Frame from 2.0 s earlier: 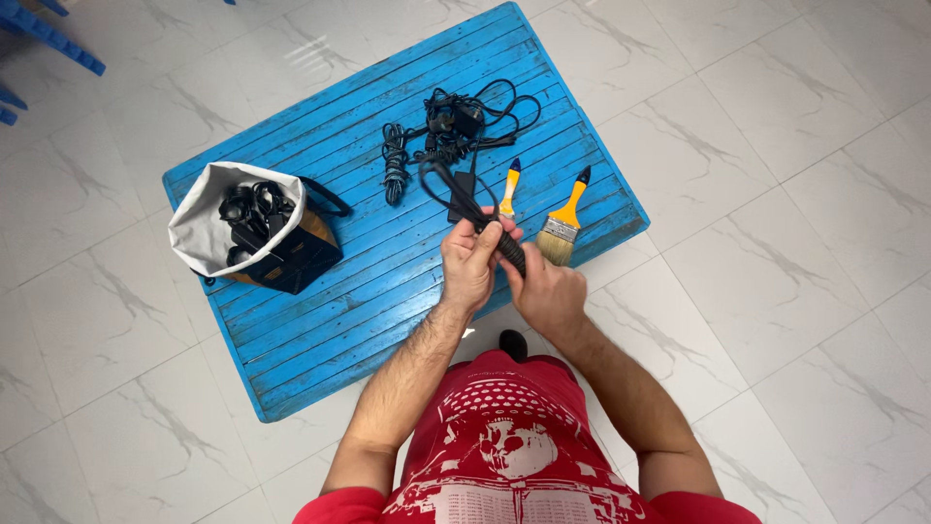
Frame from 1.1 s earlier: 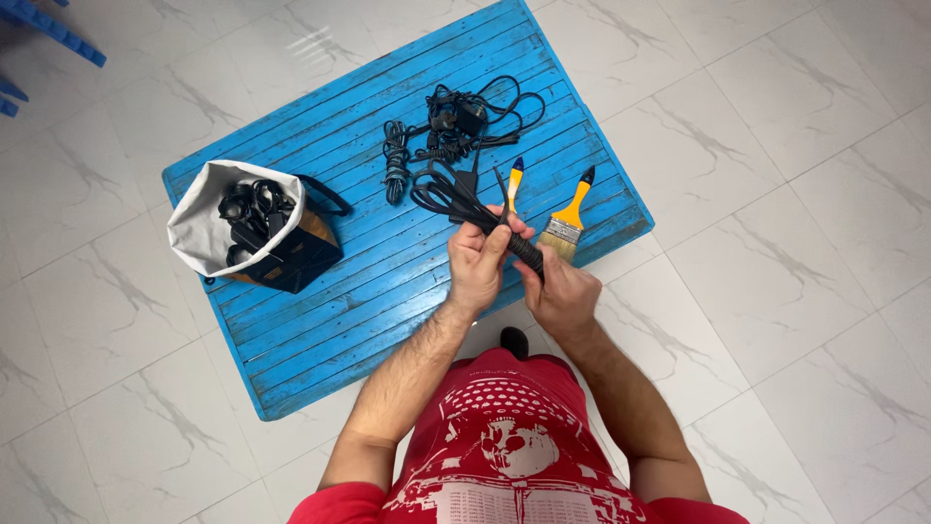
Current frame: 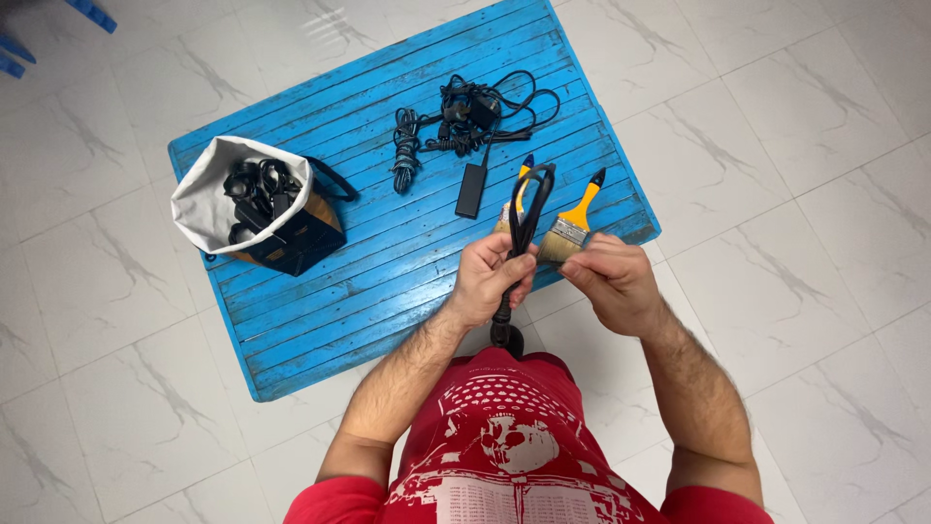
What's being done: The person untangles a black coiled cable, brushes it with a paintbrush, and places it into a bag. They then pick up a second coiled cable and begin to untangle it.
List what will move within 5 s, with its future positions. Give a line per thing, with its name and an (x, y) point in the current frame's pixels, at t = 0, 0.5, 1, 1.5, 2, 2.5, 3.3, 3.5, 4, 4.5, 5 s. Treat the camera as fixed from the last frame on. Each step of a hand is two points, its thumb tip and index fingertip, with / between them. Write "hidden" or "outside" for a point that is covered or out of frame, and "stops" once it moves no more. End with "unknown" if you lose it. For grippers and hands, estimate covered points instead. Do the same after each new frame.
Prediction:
black wrapped cable bundle: (515, 262) (509, 259) (508, 265) (522, 272) (515, 278) (535, 267) (525, 268) (520, 261) (521, 277) (499, 300) (500, 298)
left hand: (527, 256)/(531, 253) (498, 248)/(518, 241) (498, 258)/(501, 247) (510, 273)/(513, 266) (498, 277)/(505, 276) (523, 278)/(519, 277) (529, 273)/(532, 266) (520, 264)/(528, 252) (524, 295)/(532, 269) (504, 234)/(507, 264) (510, 240)/(506, 273)
right hand: (564, 267)/(566, 271) (567, 247)/(558, 246) (558, 237)/(547, 243) (555, 250)/(548, 245) (535, 270)/(531, 260) (554, 291)/(558, 259) (568, 271)/(563, 253) (570, 265)/(556, 262) (545, 290)/(536, 292) (503, 299)/(524, 311) (506, 298)/(521, 302)

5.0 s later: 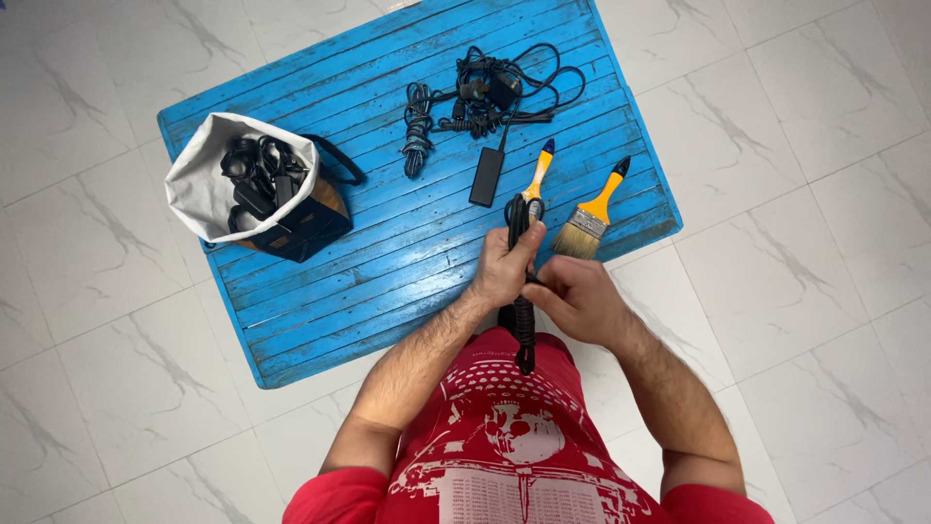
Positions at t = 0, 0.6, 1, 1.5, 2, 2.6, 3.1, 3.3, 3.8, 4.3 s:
black wrapped cable bundle: (522, 287) (515, 280) (531, 280) (532, 265) (547, 269) (550, 206) (528, 204) (522, 208) (546, 230) (563, 228)
left hand: (536, 226)/(528, 260) (512, 202)/(499, 236) (529, 206)/(522, 245) (522, 195)/(524, 232) (546, 288)/(529, 260) (531, 246)/(521, 226) (505, 250)/(505, 235) (507, 251)/(515, 238) (502, 253)/(523, 266) (519, 253)/(539, 247)
right hand: (531, 289)/(545, 293) (528, 274)/(542, 297) (544, 282)/(564, 302) (542, 261)/(537, 273) (561, 279)/(586, 270) (549, 241)/(554, 202) (501, 242)/(510, 234) (507, 258)/(518, 256) (521, 277)/(524, 275) (539, 279)/(547, 277)

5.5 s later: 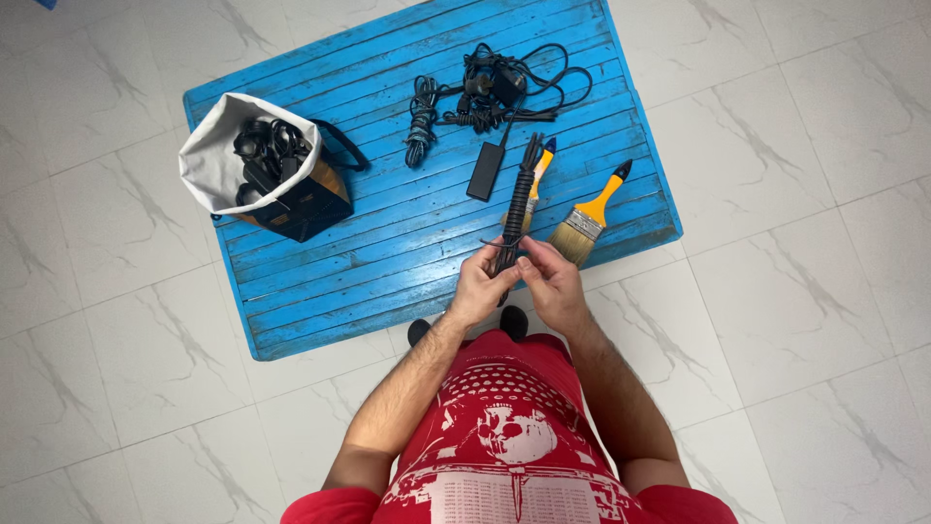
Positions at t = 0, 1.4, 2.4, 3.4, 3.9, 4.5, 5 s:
black wrapped cable bundle: (518, 211) (499, 203) (475, 204) (482, 217) (467, 219) (486, 196) (445, 176)
large yellow paintbrush: (592, 213) (618, 206) (580, 162) (564, 172) (614, 201) (606, 182) (646, 206)
left hand: (517, 263)/(511, 234) (467, 247)/(489, 253) (462, 251)/(459, 259) (460, 254)/(442, 228) (446, 251)/(430, 225) (460, 238)/(465, 251) (431, 217)/(459, 232)
right hand: (525, 261)/(521, 242) (589, 222)/(590, 189) (542, 169)/(553, 155) (541, 169)/(542, 156) (557, 207)/(564, 183) (560, 175)/(575, 165) (599, 208)/(630, 177)

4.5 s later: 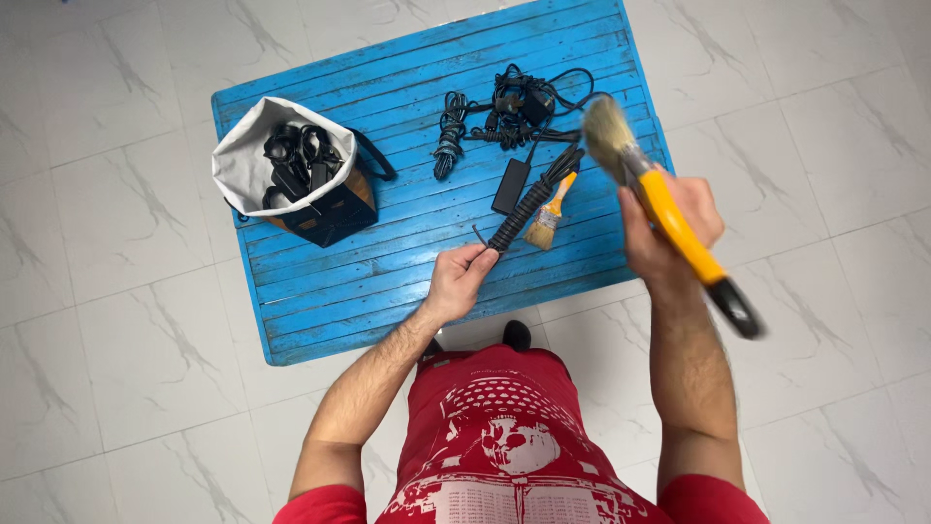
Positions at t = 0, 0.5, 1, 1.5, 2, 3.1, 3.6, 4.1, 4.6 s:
black wrapped cable bundle: (521, 214) (483, 192) (474, 188) (484, 183) (541, 233) (547, 236) (557, 228) (544, 235) (519, 218)
large yellow paintbrush: (660, 204) (695, 229) (615, 265) (570, 307) (673, 224) (650, 269) (620, 302) (692, 244) (662, 224)
left hand: (494, 254)/(496, 267) (468, 232)/(493, 247) (469, 222)/(499, 234) (476, 230)/(502, 236) (533, 285)/(532, 274) (502, 266)/(511, 237) (499, 266)/(510, 236) (498, 267)/(507, 238) (502, 267)/(502, 256)
right hand: (611, 195)/(629, 187) (646, 230)/(678, 201) (561, 278)/(566, 262) (544, 328)/(537, 308) (622, 211)/(648, 181) (611, 253)/(621, 223) (602, 279)/(603, 246) (630, 231)/(641, 223) (618, 231)/(632, 231)

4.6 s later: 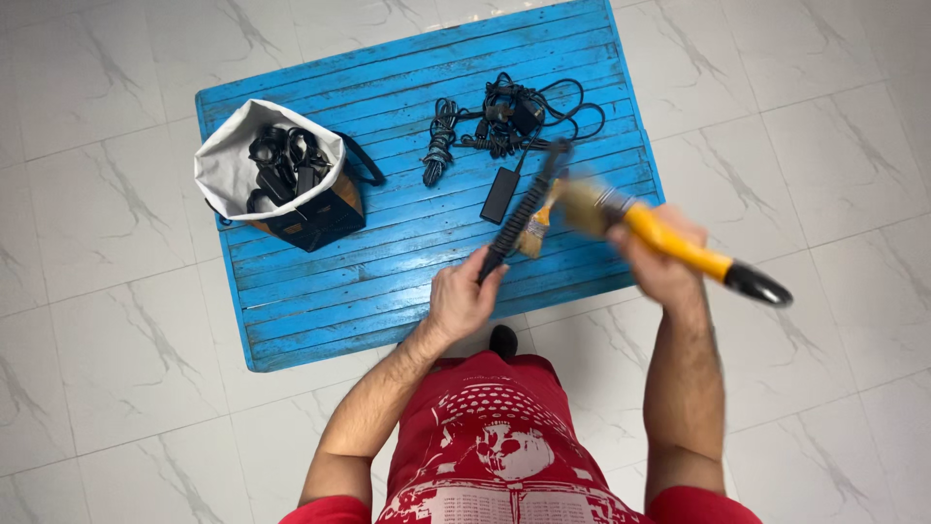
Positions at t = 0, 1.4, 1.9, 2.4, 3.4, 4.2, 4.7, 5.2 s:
black wrapped cable bundle: (515, 223) (506, 272) (510, 278) (515, 287) (522, 293) (488, 242) (488, 256) (481, 246)
large yellow paintbrush: (658, 234) (757, 258) (621, 307) (647, 313) (666, 296) (597, 330) (580, 347) (622, 324)
left hand: (497, 272)/(497, 261) (503, 302)/(500, 267) (512, 302)/(511, 261) (511, 312)/(517, 275) (517, 321)/(520, 282) (481, 268)/(486, 244) (482, 268)/(483, 242) (479, 269)/(480, 251)
right hand: (614, 240)/(628, 240) (707, 247)/(715, 217) (574, 294)/(585, 275) (598, 317)/(599, 281) (608, 288)/(615, 273) (554, 335)/(555, 297) (550, 350)/(546, 318) (572, 322)/(577, 288)

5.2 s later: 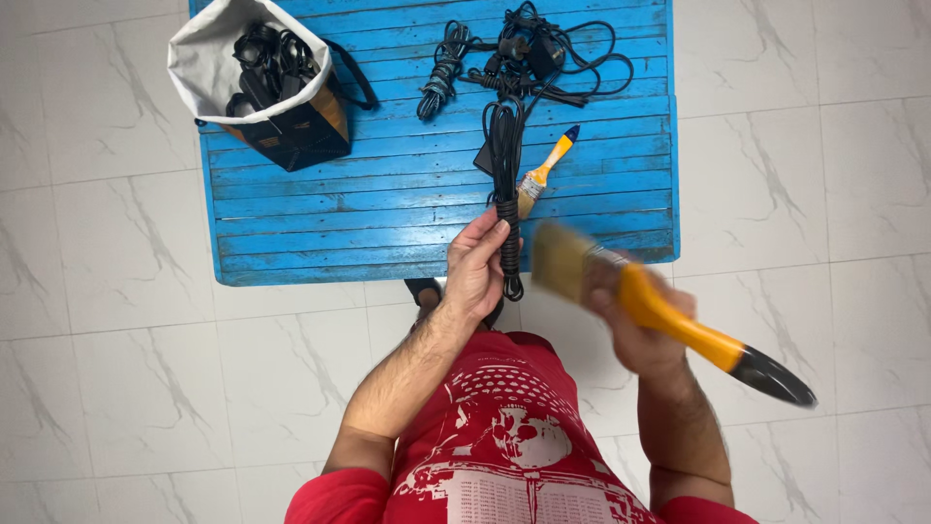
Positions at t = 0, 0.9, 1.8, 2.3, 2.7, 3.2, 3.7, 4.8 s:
black wrapped cable bundle: (506, 201) (513, 204) (525, 208) (521, 214) (531, 220) (517, 208) (496, 157) (462, 137)
large yellow paintbrush: (652, 304) (594, 374) (647, 350) (652, 276) (638, 324) (648, 274) (611, 211) (572, 221)
left hand: (501, 226)/(505, 207) (507, 232)/(512, 218) (512, 235)/(530, 223) (508, 239)/(525, 227) (502, 231)/(530, 225) (497, 210)/(525, 209) (479, 174)/(496, 164) (449, 139)/(482, 133)
right hand: (597, 295)/(607, 259) (576, 367)/(552, 343) (598, 329)/(591, 304) (618, 277)/(614, 247) (603, 299)/(591, 276) (594, 267)/(587, 234) (572, 203)/(580, 169) (528, 228)/(512, 194)

